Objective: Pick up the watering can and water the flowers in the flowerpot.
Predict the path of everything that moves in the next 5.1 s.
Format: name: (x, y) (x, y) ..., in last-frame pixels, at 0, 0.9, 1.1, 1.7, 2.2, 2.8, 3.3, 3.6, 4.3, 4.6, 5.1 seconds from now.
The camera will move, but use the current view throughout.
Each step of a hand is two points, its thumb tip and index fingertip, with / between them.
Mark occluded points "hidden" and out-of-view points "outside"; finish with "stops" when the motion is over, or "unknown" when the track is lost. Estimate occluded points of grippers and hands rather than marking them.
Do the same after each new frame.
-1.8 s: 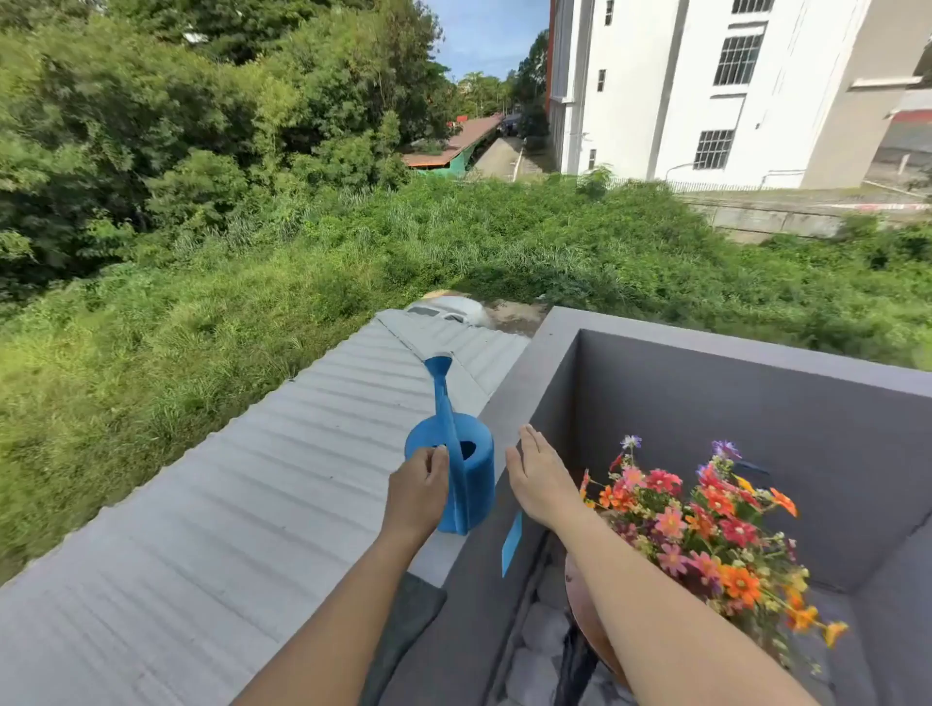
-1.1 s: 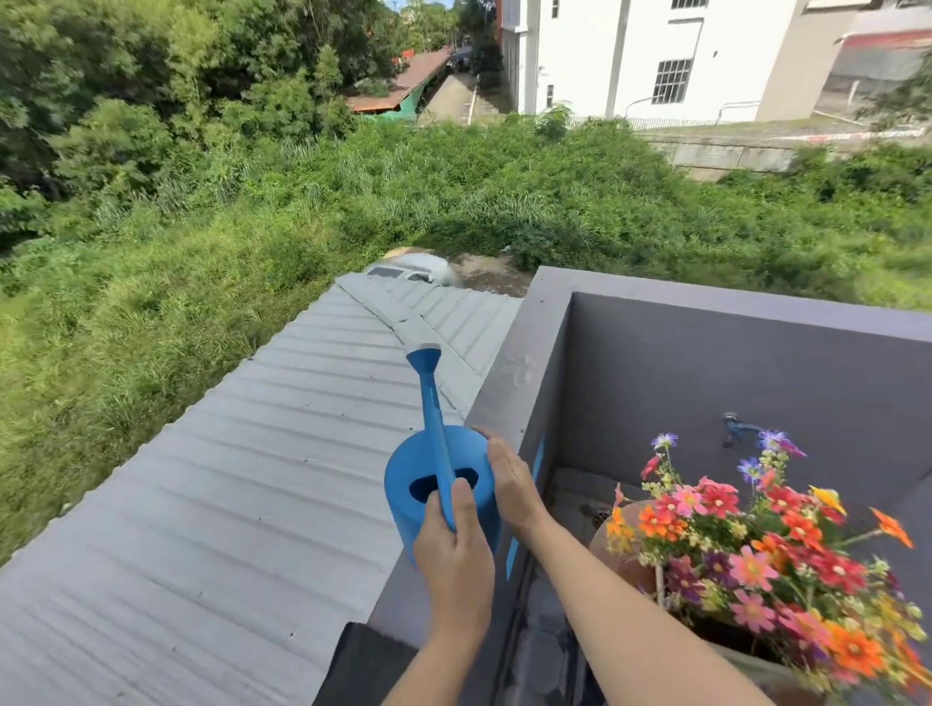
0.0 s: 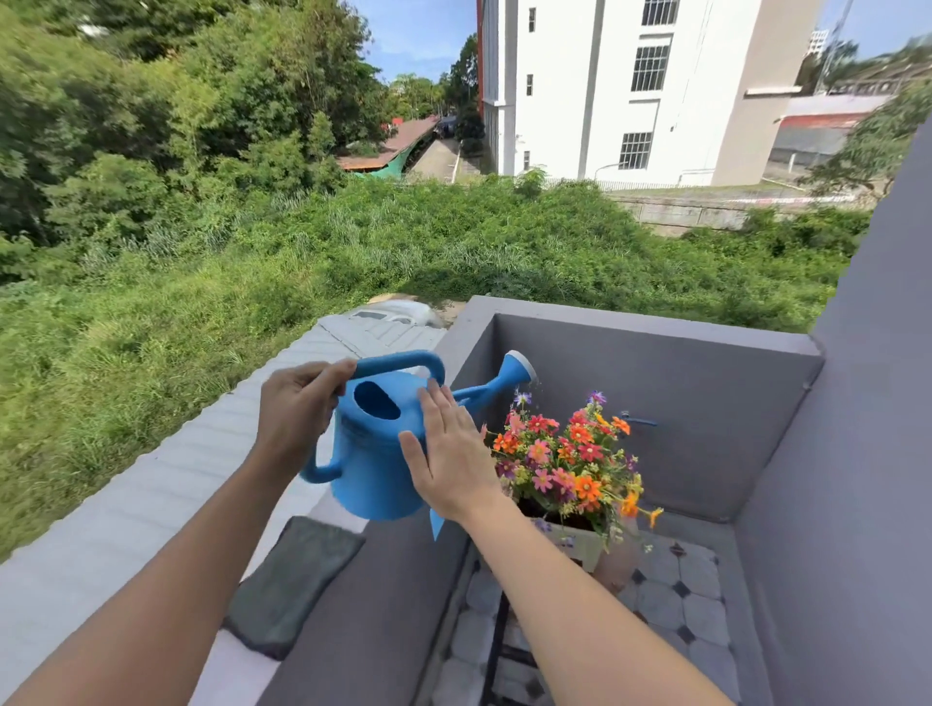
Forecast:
blue watering can: (382, 441) (373, 426) (369, 409) (361, 391) (399, 358) (389, 350) (386, 332) (392, 337) (388, 352) (402, 343) (401, 382)
left hand: (353, 362)/(342, 397) (411, 345)/(401, 341) (417, 329)/(401, 332) (435, 318)/(416, 318) (469, 274)/(445, 278) (482, 267)/(455, 272) (476, 240)/(446, 245) (485, 248)/(455, 253) (473, 254)/(444, 264) (478, 241)/(450, 250) (484, 284)/(460, 294)
right hand: (399, 429)/(422, 385) (386, 431)/(419, 386) (383, 413)/(420, 375) (384, 396)/(420, 369) (425, 358)/(458, 332) (420, 349)/(448, 326) (426, 325)/(449, 301) (434, 330)/(456, 306) (428, 342)/(449, 304) (434, 333)/(453, 290) (412, 385)/(448, 328)

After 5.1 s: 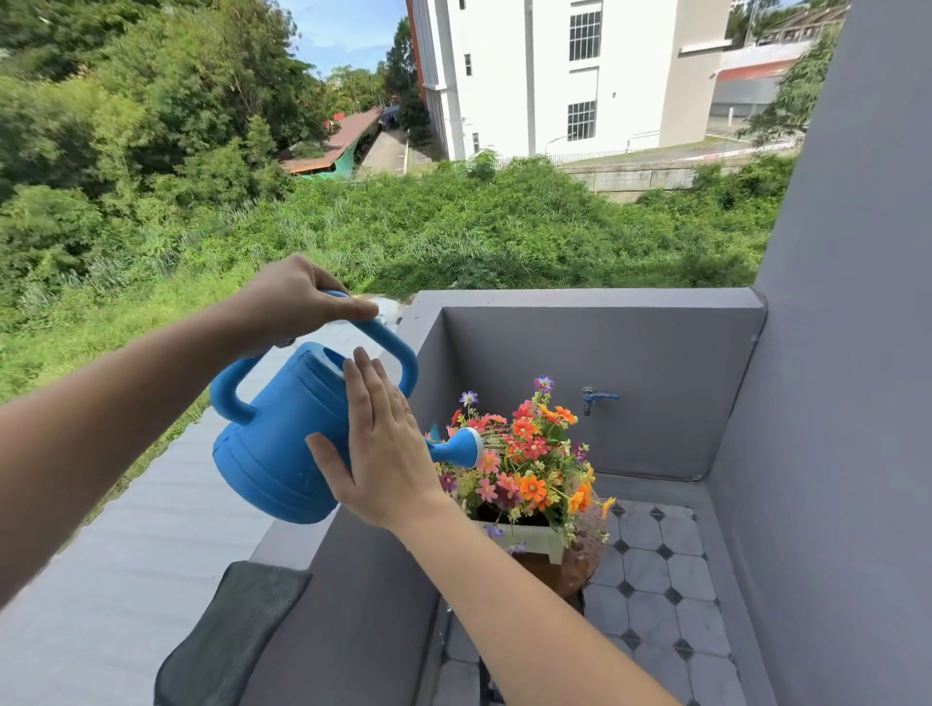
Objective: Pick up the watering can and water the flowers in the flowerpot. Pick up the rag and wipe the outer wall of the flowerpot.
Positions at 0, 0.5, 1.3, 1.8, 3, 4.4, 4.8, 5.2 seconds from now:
blue watering can: (294, 432) (270, 407) (286, 423) (274, 426) (255, 418) (305, 459) (311, 474) (318, 474)
left hand: (382, 306)/(361, 318) (360, 278)/(335, 290) (393, 283)/(367, 293) (382, 285)/(359, 295) (365, 290)/(337, 300) (257, 398)/(263, 415) (272, 452)/(277, 460) (280, 458)/(282, 465)
right hand: (314, 430)/(353, 357) (298, 399)/(337, 329) (318, 417)/(365, 333) (301, 418)/(350, 332) (286, 413)/(335, 331) (311, 439)/(322, 396) (317, 464)/(326, 431) (326, 471)/(332, 435)

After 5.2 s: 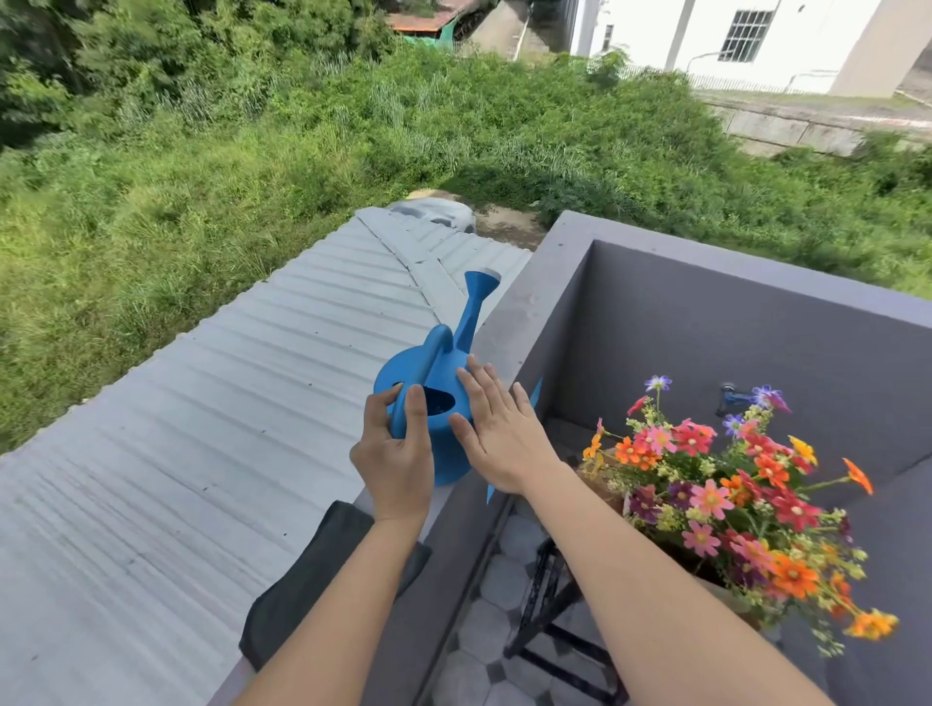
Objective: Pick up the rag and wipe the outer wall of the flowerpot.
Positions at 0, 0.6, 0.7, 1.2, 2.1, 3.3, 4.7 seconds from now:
dark gray rag: (317, 575) (317, 575) (317, 575) (329, 599) (533, 686) (650, 602) (700, 486)
pale green flowerpot with colorful flowers: (721, 542) (721, 542) (721, 542) (721, 542) (721, 542) (709, 526) (714, 470)
left hand: (409, 387)/(407, 395) (323, 464)/(342, 471) (332, 495)/(323, 502) (343, 530)/(309, 542) (517, 552)/(506, 552) (627, 507)/(617, 513) (643, 516)/(672, 466)
right hand: (453, 413)/(462, 365) (430, 508)/(466, 472) (407, 527)/(444, 505) (392, 538)/(400, 535) (600, 630)/(588, 630) (722, 548)/(716, 529) (748, 470)/(692, 500)

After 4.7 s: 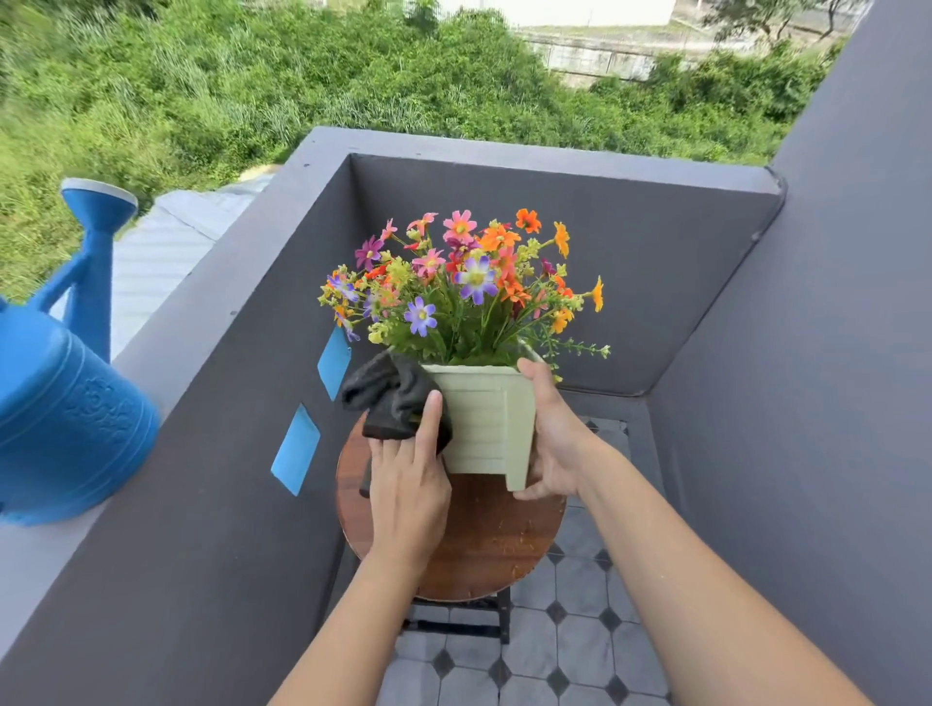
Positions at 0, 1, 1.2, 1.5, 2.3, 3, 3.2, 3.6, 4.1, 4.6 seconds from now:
dark gray rag: (393, 397) (444, 383) (495, 409) (423, 364) (400, 436) (404, 442) (395, 426) (387, 425) (403, 432) (432, 387)
pale green flowerpot with colorful flowers: (466, 371) (465, 353) (467, 349) (470, 350) (464, 360) (470, 369) (473, 373) (484, 384) (478, 376) (513, 372)
left hand: (416, 453)/(424, 382) (461, 436)/(471, 366) (495, 470)/(534, 406) (422, 428)/(430, 355) (387, 420)/(357, 367) (394, 434)/(363, 378) (388, 394)/(367, 355) (400, 365)/(386, 349) (401, 371)/(382, 352) (471, 411)/(435, 356)
right hand: (519, 361)/(485, 414) (517, 342)/(480, 418) (515, 340)/(478, 419) (519, 339)/(484, 409) (527, 339)/(500, 400) (534, 344)/(506, 403) (541, 352)/(508, 405) (579, 355)/(521, 416) (549, 339)/(552, 375) (562, 398)/(569, 396)

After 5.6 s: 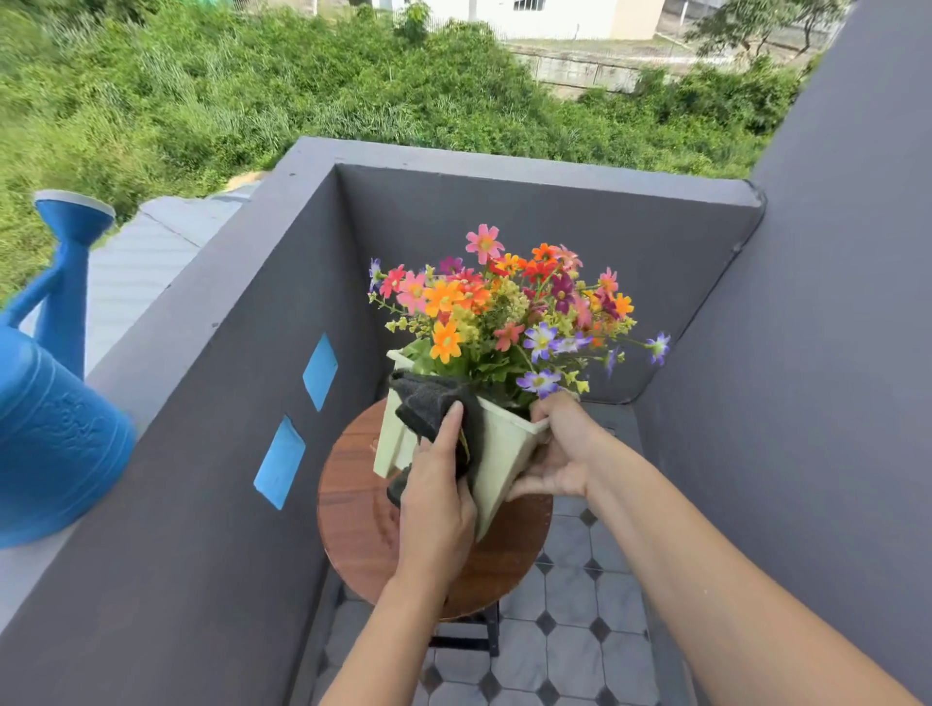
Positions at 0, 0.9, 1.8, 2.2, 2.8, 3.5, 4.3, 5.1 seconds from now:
dark gray rag: (434, 415) (365, 407) (400, 463) (413, 440) (415, 421) (406, 452) (359, 480) (409, 437)
pale green flowerpot with colorful flowers: (484, 405) (476, 416) (494, 430) (494, 411) (497, 406) (487, 395) (462, 435) (503, 402)
left hand: (452, 468)/(466, 394) (396, 436)/(363, 377) (436, 437)/(383, 400) (427, 448)/(397, 399) (421, 441)/(403, 397) (406, 446)/(392, 409) (359, 413)/(351, 396) (420, 428)/(407, 401)
right hand: (530, 432)/(533, 429) (521, 461)/(513, 454) (523, 417)/(525, 441) (557, 405)/(565, 423) (573, 398)/(547, 411) (566, 403)/(540, 418) (548, 415)/(522, 420) (506, 460)/(527, 433)

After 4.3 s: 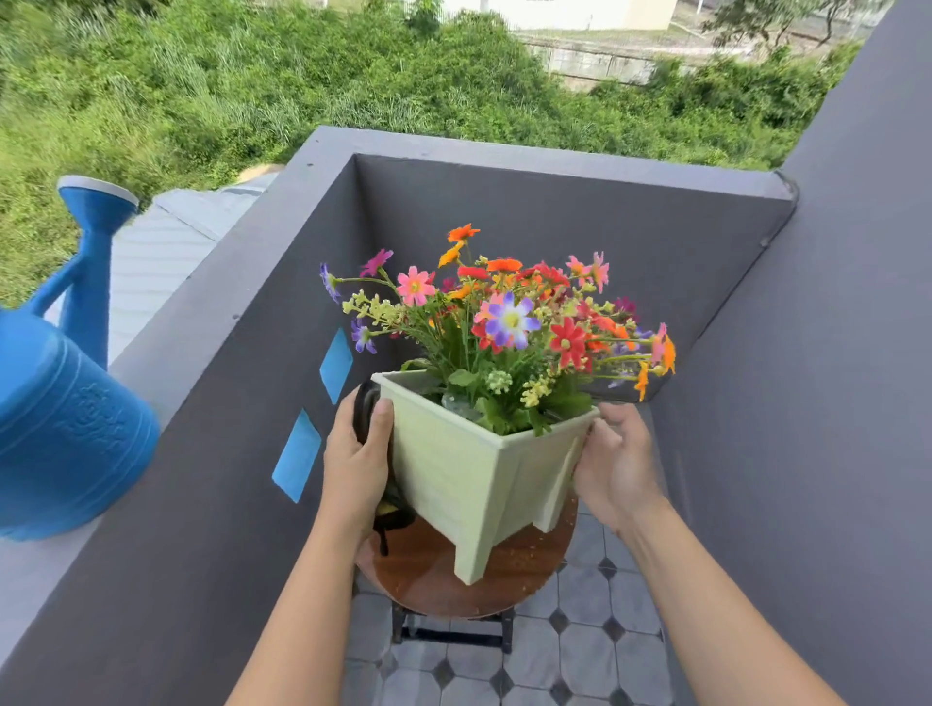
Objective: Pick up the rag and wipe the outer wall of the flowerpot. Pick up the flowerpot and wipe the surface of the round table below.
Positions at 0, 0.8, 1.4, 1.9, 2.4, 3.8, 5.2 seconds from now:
dark gray rag: (383, 466) (435, 422) (435, 412) (423, 460) (421, 444) (466, 451) (504, 472)
pale green flowerpot with colorful flowers: (488, 422) (530, 389) (525, 389) (518, 394) (518, 398) (644, 293) (652, 256)
left hand: (383, 398)/(374, 381) (446, 413)/(432, 387) (427, 359)/(447, 356) (407, 422)/(424, 404) (418, 375)/(429, 381) (466, 410)/(451, 379) (550, 478)/(555, 440)
right hand: (578, 403)/(548, 409) (533, 447)/(553, 421) (547, 442)/(554, 417) (544, 447)/(555, 420) (543, 449)/(554, 420) (663, 373)/(662, 351) (656, 309)/(672, 304)

